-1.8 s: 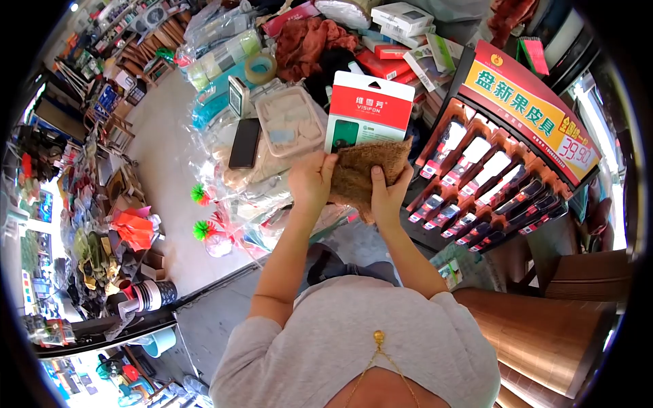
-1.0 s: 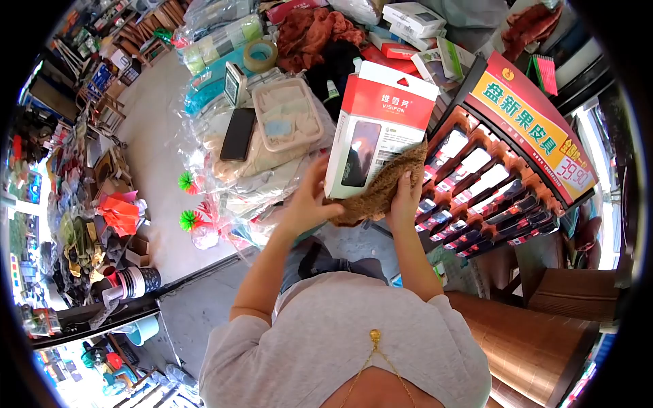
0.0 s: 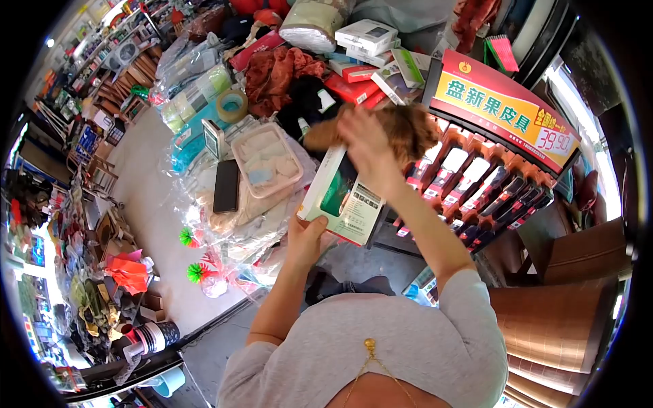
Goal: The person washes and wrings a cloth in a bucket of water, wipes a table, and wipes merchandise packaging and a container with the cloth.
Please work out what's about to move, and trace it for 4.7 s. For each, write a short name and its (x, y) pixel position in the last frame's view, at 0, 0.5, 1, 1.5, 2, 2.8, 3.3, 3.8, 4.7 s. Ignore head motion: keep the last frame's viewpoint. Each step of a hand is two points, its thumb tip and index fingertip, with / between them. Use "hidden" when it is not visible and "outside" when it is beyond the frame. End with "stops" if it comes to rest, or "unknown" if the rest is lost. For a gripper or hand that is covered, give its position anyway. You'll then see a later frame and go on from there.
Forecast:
brown cloth: (393, 133) (379, 115) (351, 192) (348, 215) (328, 229) (363, 192) (377, 201) (390, 203) (354, 176)
red and white underwear box: (350, 189) (337, 188) (324, 199) (324, 208) (335, 208) (332, 212) (323, 206) (335, 201) (320, 200)
left hand: (327, 217)/(321, 194) (319, 227)/(308, 200) (317, 226)/(305, 206) (316, 232)/(306, 211) (321, 235)/(311, 212) (319, 239)/(309, 217) (326, 252)/(335, 249) (296, 235)/(279, 206) (288, 212)/(295, 191)
right hand: (346, 158)/(337, 135) (403, 121)/(395, 113) (339, 168)/(331, 158) (330, 188)/(330, 183) (313, 216)/(317, 212) (350, 180)/(353, 177) (385, 157)/(370, 160) (391, 182)/(384, 163) (346, 176)/(358, 137)

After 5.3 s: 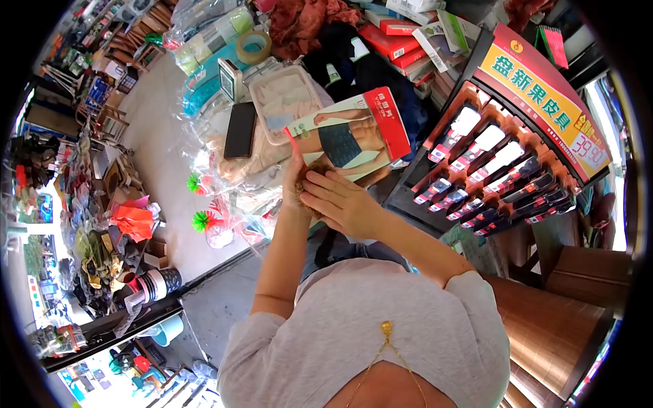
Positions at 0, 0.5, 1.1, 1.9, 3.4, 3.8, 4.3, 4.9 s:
brown cloth: (332, 178) (405, 171) (369, 175) (439, 136) (415, 187) (415, 219) (399, 217) (385, 214)
red and white underwear box: (349, 138) (339, 145) (376, 141) (339, 186) (366, 187) (349, 182) (346, 181) (340, 183)
left hand: (285, 154)/(311, 141) (289, 157)/(311, 142) (345, 196)/(331, 170) (277, 206)/(275, 193) (374, 179)/(371, 160) (331, 167)/(321, 148) (345, 177)/(324, 159) (337, 178)/(317, 163)
right hand: (323, 214)/(304, 194) (417, 162)/(417, 141) (342, 188)/(338, 157) (464, 123)/(447, 113) (412, 186)/(421, 156) (413, 202)/(409, 184) (385, 187)/(379, 179) (369, 182)/(370, 181)

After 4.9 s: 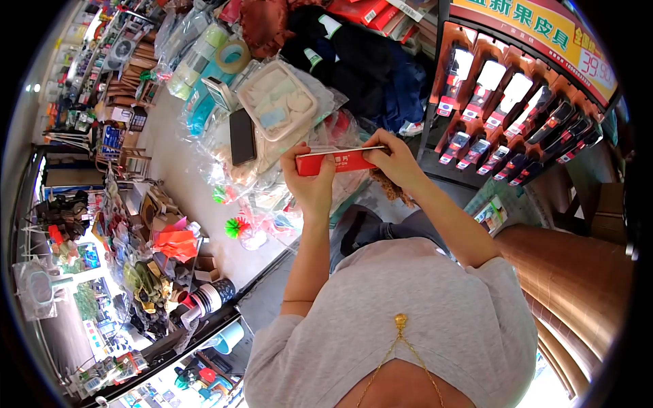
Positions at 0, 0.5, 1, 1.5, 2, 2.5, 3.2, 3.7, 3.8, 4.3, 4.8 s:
brown cloth: (390, 182) (372, 134) (358, 127) (360, 113) (436, 173) (459, 250) (472, 256) (361, 120) (304, 102) (290, 92) (313, 86)
red and white underwear box: (339, 160) (333, 131) (333, 130) (309, 130) (354, 127) (458, 192) (498, 215) hidden hidden hidden hidden
left hand: (327, 156)/(304, 147) (321, 124)/(305, 115) (305, 126)/(296, 115) (317, 131)/(302, 112) (333, 123)/(322, 107) (454, 168)/(442, 150) (409, 179)/(404, 174) (271, 161)/(265, 153) (267, 152)/(260, 144) (271, 139)/(264, 132) (271, 138)/(265, 131)
right hand: (364, 152)/(367, 150) (363, 149)/(368, 125) (362, 133)/(356, 117) (310, 121)/(307, 110) (423, 159)/(429, 136) (462, 228)/(460, 229) (479, 237)/(475, 241) (354, 107)/(358, 98) (290, 100)/(294, 86) (250, 113)/(245, 108) (277, 73)/(277, 67)

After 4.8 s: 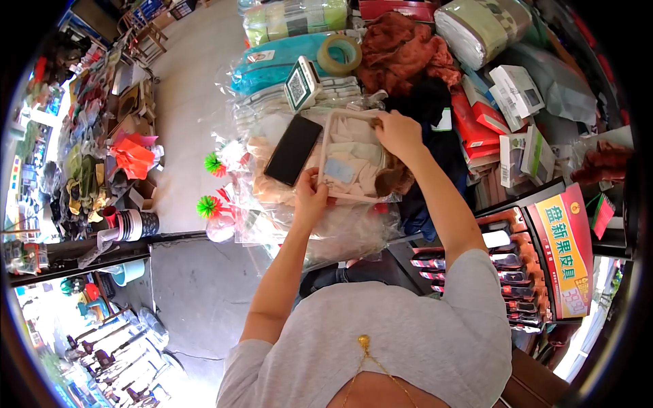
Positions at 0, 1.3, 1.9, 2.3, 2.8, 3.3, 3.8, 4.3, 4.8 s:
brown cloth: (395, 171) (370, 163) (371, 162) (381, 165) (395, 162) (392, 161) (403, 168) (409, 222) (406, 208)
pink plastic basket of socks: (355, 156) (346, 194) (345, 194) (345, 192) (345, 191) (345, 192) (345, 190) (342, 188) hidden
right hand: (377, 129)/(379, 121) (317, 149)/(322, 142) (331, 149)/(334, 139) (335, 149)/(339, 140) (351, 148)/(355, 140) (347, 144)/(352, 136) (370, 163)/(373, 153) (367, 220)/(369, 211) (370, 213)/(371, 205)

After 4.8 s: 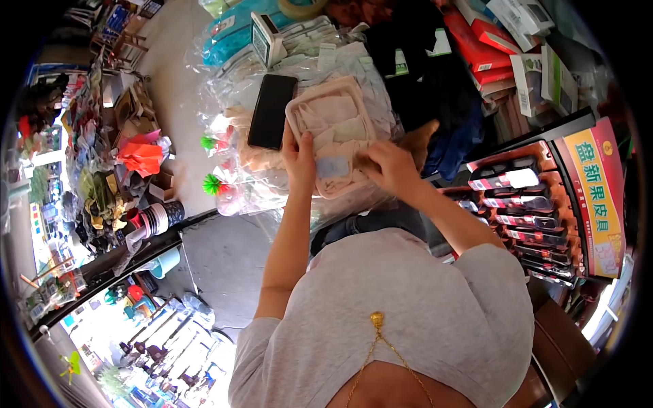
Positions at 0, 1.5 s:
brown cloth: (408, 149) (385, 147)
right hand: (366, 160)/(365, 150) (373, 135)/(368, 120)

